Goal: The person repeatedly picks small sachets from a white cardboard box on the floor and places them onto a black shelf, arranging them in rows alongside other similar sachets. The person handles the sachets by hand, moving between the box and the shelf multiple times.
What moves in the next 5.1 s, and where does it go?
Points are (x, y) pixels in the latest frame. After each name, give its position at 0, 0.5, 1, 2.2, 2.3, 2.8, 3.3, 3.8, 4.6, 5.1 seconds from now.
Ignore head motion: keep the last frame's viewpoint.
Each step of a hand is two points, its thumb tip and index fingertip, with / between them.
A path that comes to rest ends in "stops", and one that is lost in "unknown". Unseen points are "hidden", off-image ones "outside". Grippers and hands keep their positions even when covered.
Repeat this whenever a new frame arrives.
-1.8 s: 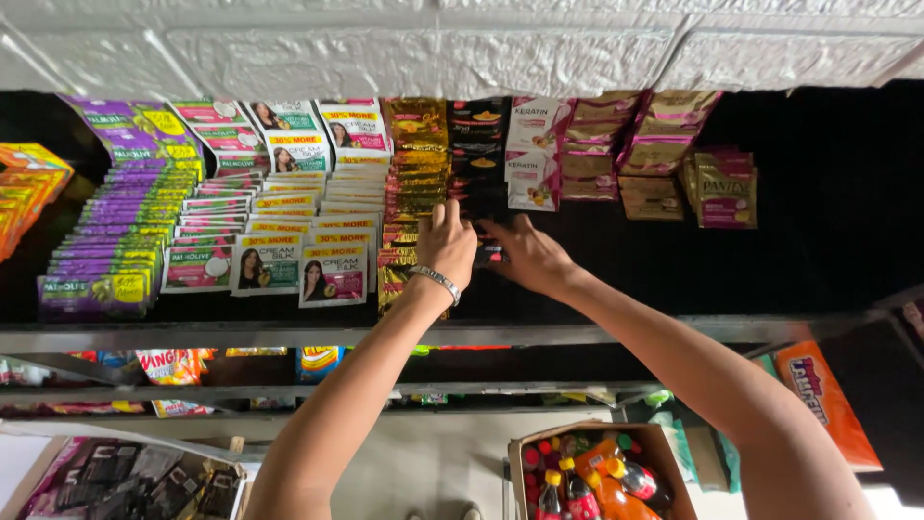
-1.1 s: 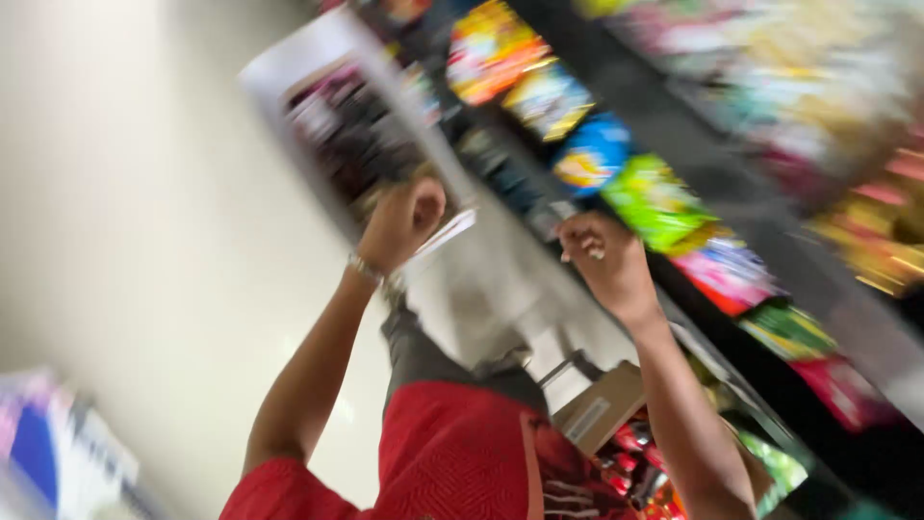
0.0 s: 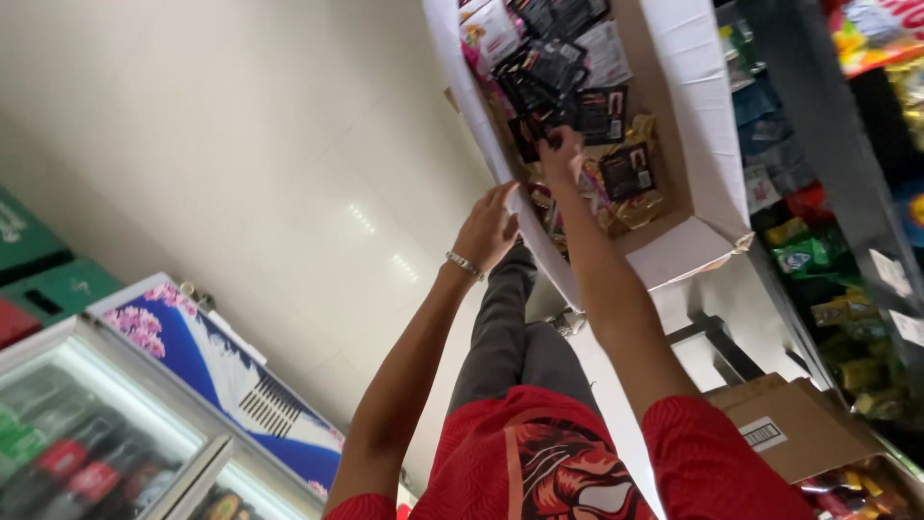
black Keratin sachet: (531, 136) (705, 289) (868, 471) outside outside outside outside outside outside outside
gold sachet: (895, 134) (895, 134) (895, 134) (895, 134) (895, 134) (895, 134) (895, 134) outside outside outside
left hand: (519, 216)/(519, 182) (695, 265)/(701, 234) (891, 483)/(871, 466) outside outside outside outside outside outside outside
right hand: (542, 141)/(550, 136) (716, 271)/(722, 257) outside outside outside outside outside outside outside outside

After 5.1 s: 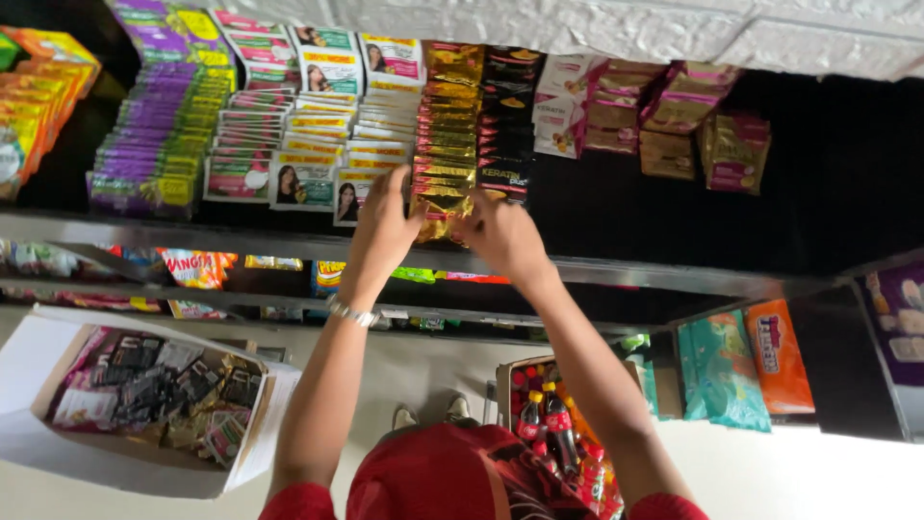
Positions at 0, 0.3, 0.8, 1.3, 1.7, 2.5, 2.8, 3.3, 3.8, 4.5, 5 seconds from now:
black Keratin sachet: (198, 381) (198, 381) (198, 381) (202, 357) (166, 376) (172, 433) (187, 435) (381, 324) (472, 233) (477, 227) hidden
gold sachet: (442, 218) (432, 202) stops
left hand: (425, 205)/(405, 171) (297, 277)/(281, 271) (137, 436)/(119, 431) (147, 451)/(146, 434) (151, 438)/(132, 420) (173, 441)/(171, 399) (198, 433)/(192, 385) (370, 341)/(375, 289) (449, 242)/(448, 204) (451, 233)/(448, 222) (423, 285)/(419, 253)
right hand: (455, 223)/(464, 197) (341, 283)/(344, 266) (237, 384)/(240, 377) (222, 381)/(205, 364) (195, 370)/(195, 367) (226, 443)/(236, 386) (248, 441)/(256, 380) (418, 339)/(433, 286) (485, 244)/(499, 182) (484, 240)/(498, 189) (445, 279)/(455, 215)

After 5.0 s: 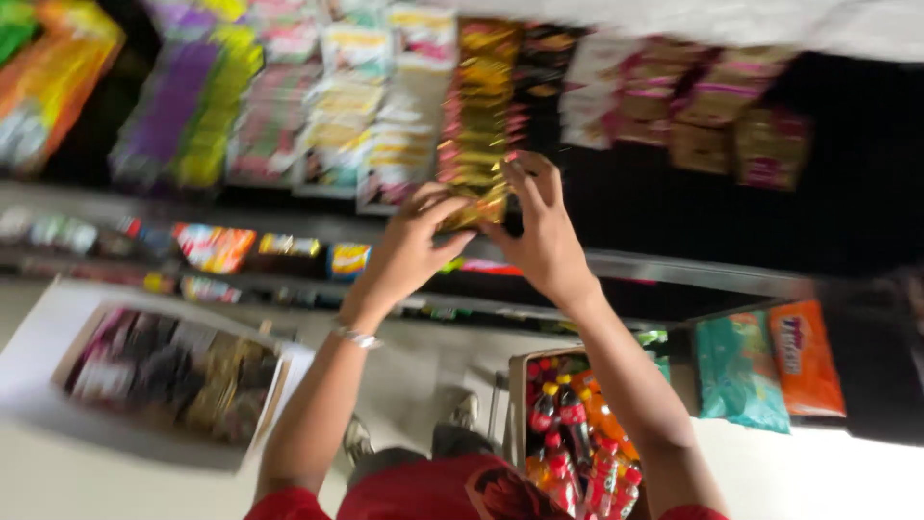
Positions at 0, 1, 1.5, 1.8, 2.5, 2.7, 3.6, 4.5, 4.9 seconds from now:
black Keratin sachet: (202, 341) (271, 350) (278, 365) (262, 382) (202, 348) (217, 349) (491, 319) (514, 198) (521, 194)
left hand: (464, 235)/(462, 199) (174, 438)/(171, 421) (180, 435)/(175, 419) (189, 435)/(184, 420) (192, 355)/(220, 350) (206, 345)/(242, 342) (473, 310)/(458, 313) (497, 211)/(497, 198) (496, 204)/(495, 196)
right hand: (487, 229)/(505, 156) (284, 364)/(273, 332) (283, 357)/(285, 340) (271, 382)/(264, 363) (190, 390)/(167, 374) (238, 353)/(231, 337) (509, 338)/(529, 339) (522, 216)/(541, 202) (522, 217)/(545, 210)

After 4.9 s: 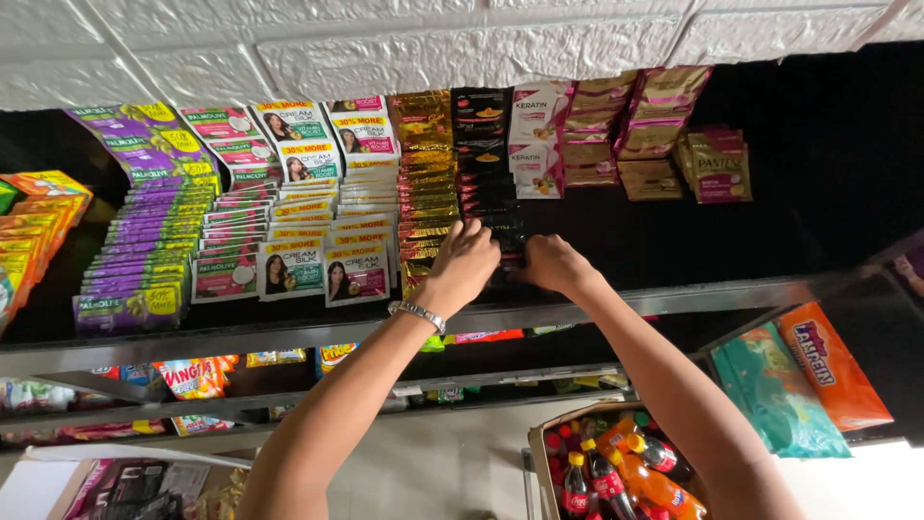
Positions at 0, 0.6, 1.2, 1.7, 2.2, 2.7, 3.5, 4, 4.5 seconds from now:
black Keratin sachet: (505, 253) (508, 251) (471, 200) stops
black Keratin sachet: hidden hidden hidden hidden (221, 444) (228, 458) (382, 429) (412, 365) (461, 254)
left hand: (483, 266)/(482, 258) (483, 260)/(485, 253) (241, 411)/(237, 388) outside/(158, 516) outside/(137, 509) (160, 501)/(146, 493) (350, 447)/(353, 399) (380, 382)/(387, 331) (424, 274)/(426, 232)
right hand: (513, 276)/(535, 266) (515, 275)/(536, 264) (360, 397)/(347, 379) (244, 456)/(254, 455) (231, 454)/(211, 434) (251, 442)/(252, 446) (408, 449)/(412, 401) (433, 395)/(445, 340) (490, 280)/(496, 267)

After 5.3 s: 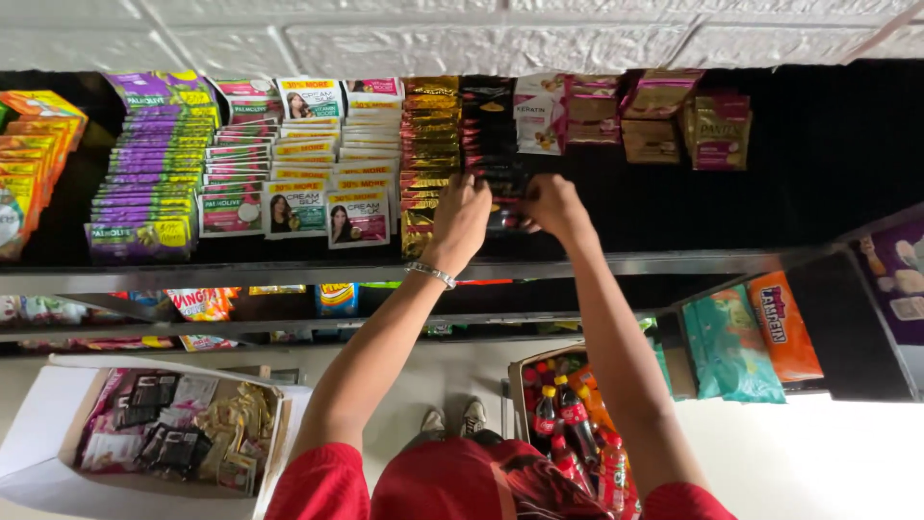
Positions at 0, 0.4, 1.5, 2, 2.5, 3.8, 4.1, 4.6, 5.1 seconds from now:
black Keratin sachet: (504, 202) (502, 202) hidden hidden hidden (441, 290) (441, 290) (441, 290) hidden
black Keratin sachet: hidden hidden hidden (164, 489) (163, 483) outside outside (487, 390) (477, 289)
left hand: (476, 199)/(477, 189) (477, 209)/(477, 207) outside outside outside outside outside (459, 391)/(452, 381) (450, 285)/(458, 263)
right hand: (514, 200)/(524, 200) (507, 221)/(532, 197) (217, 460)/(222, 450) (173, 513)/(176, 491) (179, 480)/(179, 463) outside outside (509, 401)/(515, 403) (491, 292)/(495, 289)

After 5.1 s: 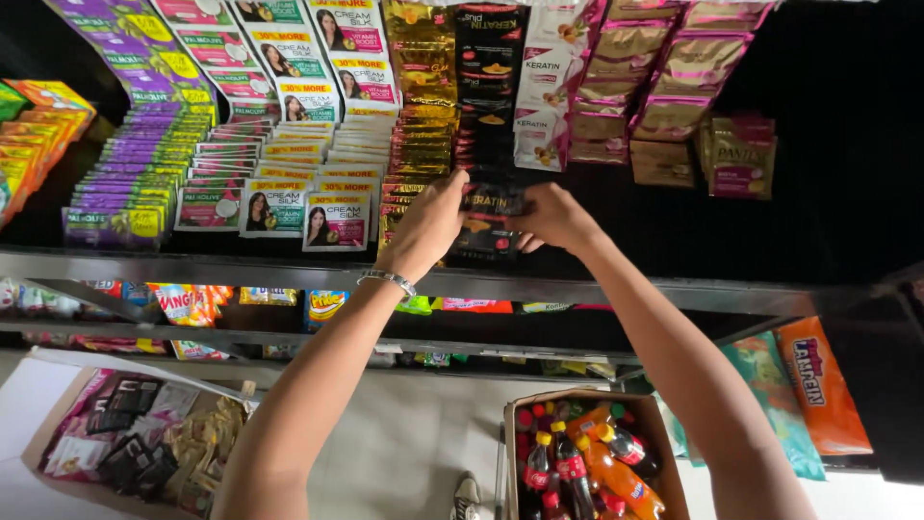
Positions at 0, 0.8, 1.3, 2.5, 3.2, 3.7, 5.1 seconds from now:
black Keratin sachet: hidden hidden hidden outside (199, 468) (222, 469) outside
left hand: (456, 211)/(465, 183) (459, 216)/(462, 201) (456, 224)/(451, 196) outside outside outside outside
right hand: (506, 221)/(511, 219) (488, 251)/(517, 217) (485, 244)/(508, 222) outside (213, 493)/(220, 476) (237, 467)/(243, 451) outside

